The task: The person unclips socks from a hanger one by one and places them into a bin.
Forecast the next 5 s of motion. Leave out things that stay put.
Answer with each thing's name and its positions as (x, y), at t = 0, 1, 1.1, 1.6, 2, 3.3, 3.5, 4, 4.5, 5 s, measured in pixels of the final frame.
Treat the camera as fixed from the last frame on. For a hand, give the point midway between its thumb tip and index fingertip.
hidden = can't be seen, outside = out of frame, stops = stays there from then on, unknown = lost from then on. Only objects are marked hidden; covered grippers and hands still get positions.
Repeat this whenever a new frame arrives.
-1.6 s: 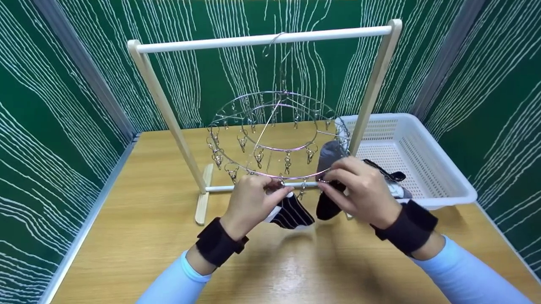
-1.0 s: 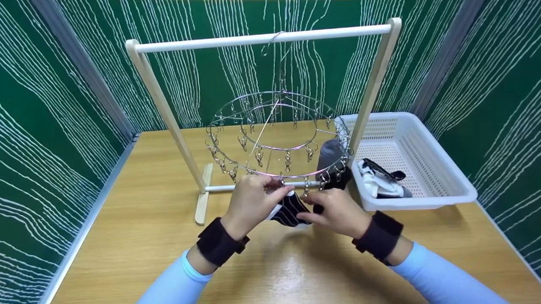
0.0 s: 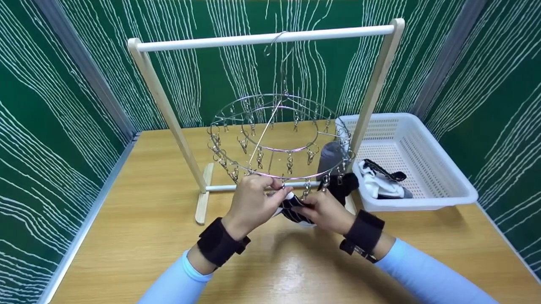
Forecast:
black and white striped sock: (295, 209) (323, 224) (329, 220) (365, 192) (388, 164) (385, 168) (383, 174) (384, 175) (384, 175) hidden
right hand: (309, 210) (330, 206) (338, 202) (376, 175) (401, 146) (403, 159) (395, 167) (388, 156) (372, 152) (351, 161)

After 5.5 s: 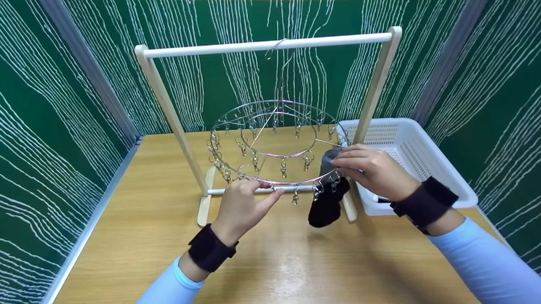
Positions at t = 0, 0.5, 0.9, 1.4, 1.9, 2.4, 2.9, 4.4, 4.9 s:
left hand: (287, 189) (281, 194) (305, 180) (288, 177) (269, 171) (260, 166) (275, 188) (298, 192) (299, 190)
right hand: (347, 166) (344, 169) (340, 170) (333, 171) (345, 156) (340, 169) (338, 170) (351, 167) (333, 204)

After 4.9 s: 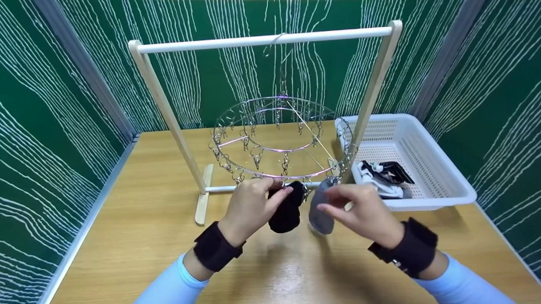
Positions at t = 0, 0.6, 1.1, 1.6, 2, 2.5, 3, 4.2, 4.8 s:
black sock: (287, 209) (286, 210) (285, 209) (288, 213) (295, 218) (315, 220) (357, 195) (404, 148) (388, 171)
left hand: (299, 188) (298, 186) (295, 188) (293, 188) (291, 188) (288, 185) stops
right hand: (332, 201) (307, 210) (300, 208) (302, 211) (311, 218) (332, 216) (373, 184) (418, 135) (401, 168)

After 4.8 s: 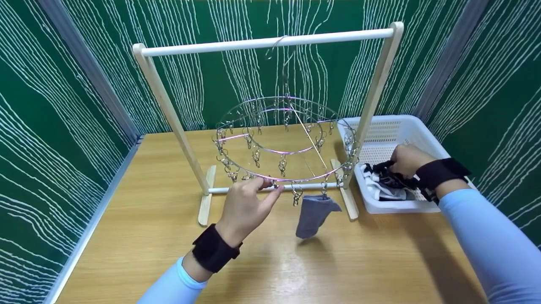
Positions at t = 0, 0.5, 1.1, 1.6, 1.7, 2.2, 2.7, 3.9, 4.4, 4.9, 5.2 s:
left hand: (290, 186) (289, 185) (286, 185) (281, 183) (279, 183) (270, 183) (277, 188) (298, 192) stops
right hand: (405, 170) (397, 154) (365, 147) (356, 160) (355, 160) (354, 162) (345, 166) (338, 171) (335, 187) (315, 206) (299, 201)

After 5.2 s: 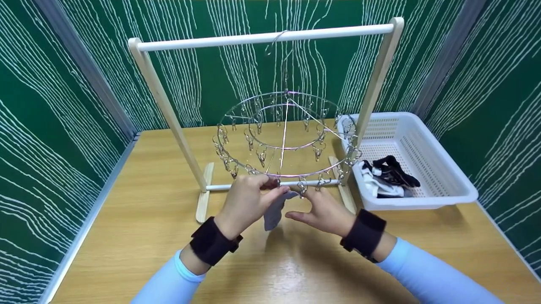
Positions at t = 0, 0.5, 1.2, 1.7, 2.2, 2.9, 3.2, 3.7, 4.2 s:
gray sock: (275, 212) (274, 215) (279, 218) (289, 222) (309, 217) (367, 178) (392, 156) (409, 142) (403, 147)
left hand: (296, 186) (296, 187) (291, 188) (290, 183) (287, 183) (283, 184) stops
right hand: (297, 198) (289, 202) (297, 216) (308, 220) (330, 214) (387, 175) (414, 151) (429, 130) (415, 134)

